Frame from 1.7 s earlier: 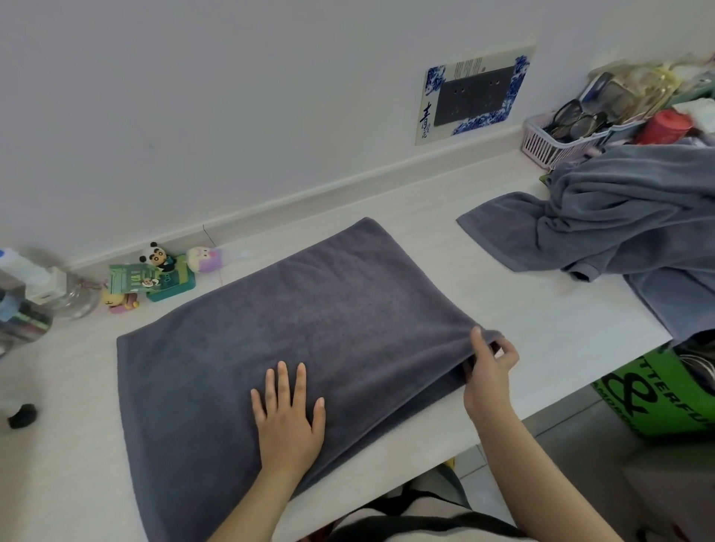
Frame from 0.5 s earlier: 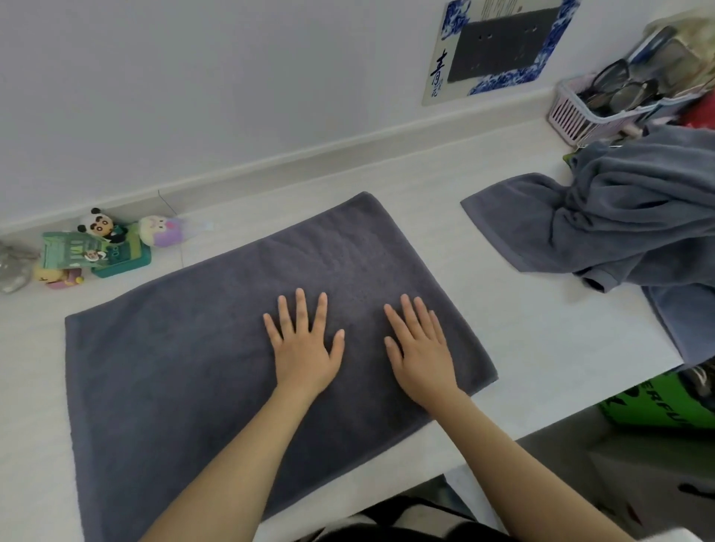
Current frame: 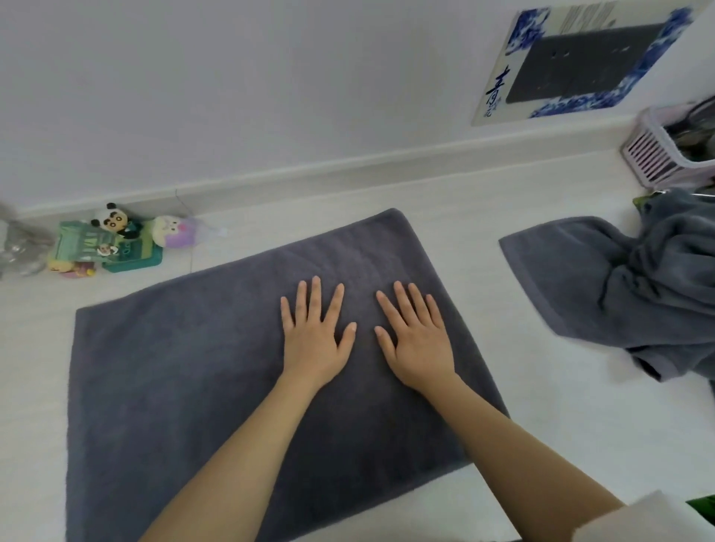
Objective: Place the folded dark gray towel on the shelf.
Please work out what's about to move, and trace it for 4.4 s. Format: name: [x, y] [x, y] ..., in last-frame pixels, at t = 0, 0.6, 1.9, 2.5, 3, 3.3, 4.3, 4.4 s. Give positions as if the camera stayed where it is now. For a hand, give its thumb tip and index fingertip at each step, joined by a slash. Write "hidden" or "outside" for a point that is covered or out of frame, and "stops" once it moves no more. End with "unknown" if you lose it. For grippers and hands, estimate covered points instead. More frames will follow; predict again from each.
dark gray towel: [274, 380] [319, 342] [352, 378] [355, 383] [359, 402] [377, 459] [370, 366] [371, 360]
left hand: [352, 322]/[335, 282] [304, 306]/[301, 272] [294, 528]/[306, 485] outside/[315, 516] outside/[301, 540] outside [308, 357]/[295, 352] [308, 346]/[296, 344]
right hand: [378, 325]/[382, 290] [356, 389]/[358, 344] [361, 499]/[366, 477] [362, 513]/[362, 509] [368, 523]/[372, 517] outside [416, 351]/[424, 353] [413, 343]/[424, 344]

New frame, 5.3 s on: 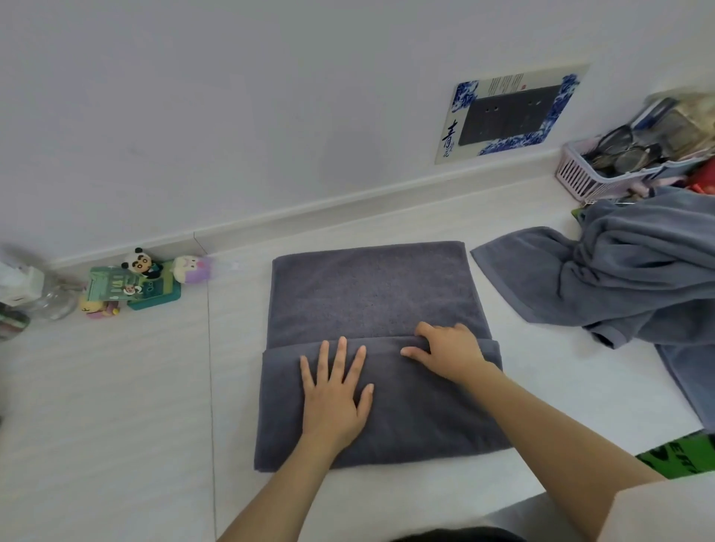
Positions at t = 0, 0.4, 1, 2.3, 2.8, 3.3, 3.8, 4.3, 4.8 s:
dark gray towel: [380, 352] [387, 351] [388, 355] [383, 410] [373, 366] [377, 361] [374, 367] [360, 293] [363, 318]
left hand: [368, 388]/[358, 355] [371, 385]/[361, 351] [345, 418]/[341, 382] [322, 428]/[302, 443] [324, 314]/[310, 319] [346, 341]/[339, 313] [310, 321]/[299, 317] [289, 274]/[269, 264] [301, 382]/[293, 371]
right hand: [402, 344]/[422, 340] [458, 332]/[468, 327] [446, 385]/[448, 362] [435, 417]/[449, 423] [396, 312]/[405, 305] [387, 329]/[387, 308] [411, 304]/[421, 300] [415, 256]/[431, 251] [424, 352]/[426, 333]

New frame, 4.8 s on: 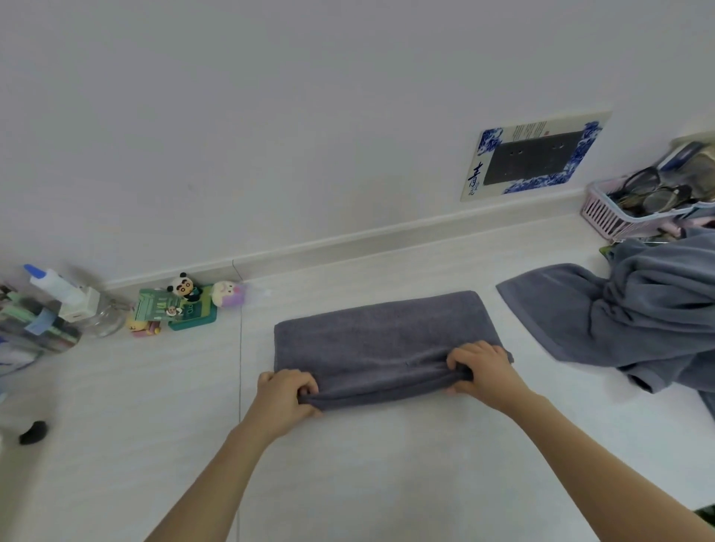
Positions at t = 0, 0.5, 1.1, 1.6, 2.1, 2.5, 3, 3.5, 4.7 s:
dark gray towel: [385, 348] [391, 357] [405, 347] [445, 338] [451, 334] [453, 340] [450, 343] [444, 353] outside
left hand: [323, 409]/[316, 398] [310, 360]/[281, 350] [341, 322]/[325, 316] [450, 291]/[429, 284] [486, 305]/[480, 293] [461, 315]/[442, 291] [457, 330]/[445, 303] [434, 335]/[410, 353] outside
right hand: [446, 386]/[448, 366] [391, 341]/[389, 330] [378, 321]/[376, 317] [497, 316]/[479, 328] [515, 311]/[489, 322] [491, 340]/[490, 321] [485, 327]/[483, 301] [463, 336]/[478, 346] outside

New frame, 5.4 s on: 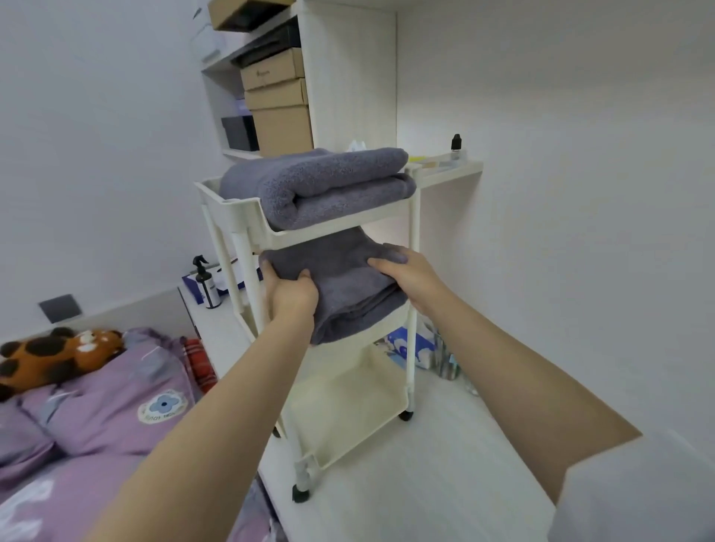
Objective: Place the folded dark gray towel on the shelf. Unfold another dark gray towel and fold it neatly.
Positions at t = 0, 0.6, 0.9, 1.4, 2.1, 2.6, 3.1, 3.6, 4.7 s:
dark gray towel: [338, 282] [321, 299] [327, 294] [315, 287] stops
left hand: [303, 267]/[262, 256] [302, 301]/[261, 292] [308, 291]/[271, 285] [460, 344]/[475, 352] unknown
right hand: [367, 259]/[369, 258] [354, 286]/[354, 272] [365, 279]/[367, 264] [509, 353]/[502, 339] unknown

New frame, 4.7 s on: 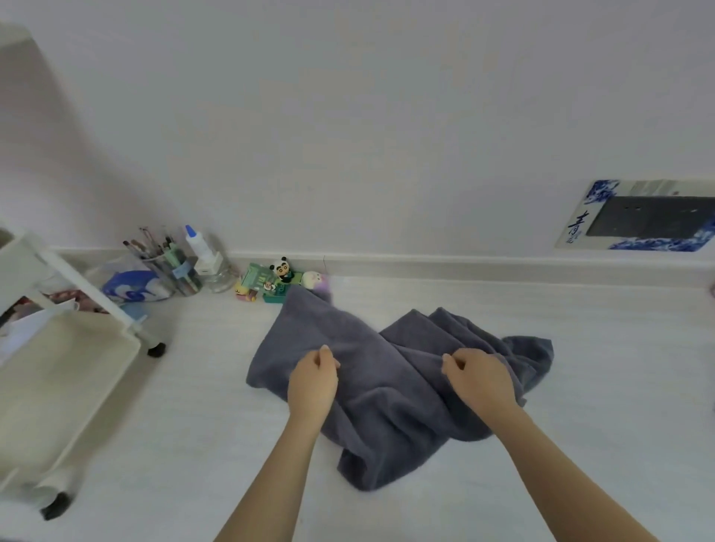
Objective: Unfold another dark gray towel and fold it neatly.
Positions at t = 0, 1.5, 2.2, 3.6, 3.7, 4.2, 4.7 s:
dark gray towel: [393, 382] [381, 426] [339, 404] [374, 389] [369, 393] [376, 384] [391, 380]
left hand: [319, 343]/[337, 366] [268, 352]/[267, 387] [165, 299]/[191, 362] [207, 426]/[180, 415] [206, 431]/[175, 418] [178, 365]/[178, 347] [230, 361]/[216, 355]
right hand: [450, 352]/[453, 376] [435, 344]/[428, 356] unknown

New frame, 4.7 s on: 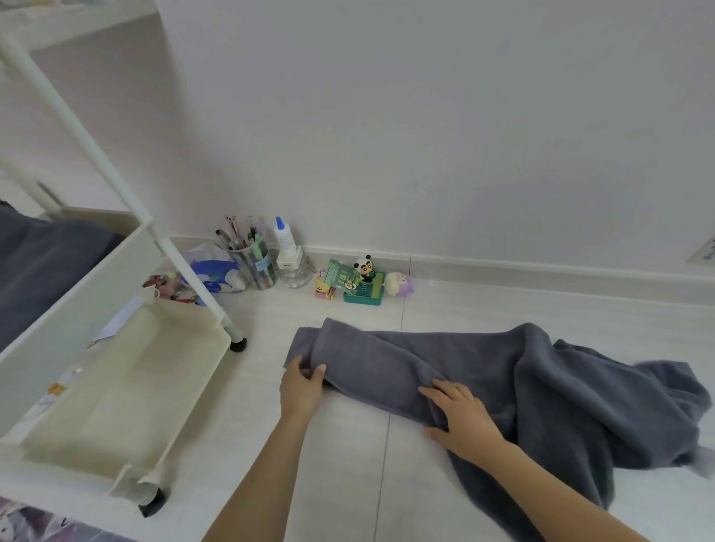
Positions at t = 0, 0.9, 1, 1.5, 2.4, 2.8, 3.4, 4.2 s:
dark gray towel: [514, 402] [462, 445] [457, 460] [428, 434] [428, 434] [428, 434] [476, 443] [598, 500]
left hand: [323, 363]/[305, 356] [222, 464]/[214, 463] [217, 498]/[205, 494] [284, 472]/[239, 460] [331, 422]/[308, 401] [472, 424]/[454, 391] [560, 465]/[530, 419] [702, 438]/[695, 388]
right hand: [422, 422]/[418, 381] [381, 479]/[376, 479] [370, 464]/[365, 465] [352, 387]/[352, 363] [383, 417]/[375, 388] [525, 445]/[524, 426] [688, 448]/[707, 429] outside/[699, 429]

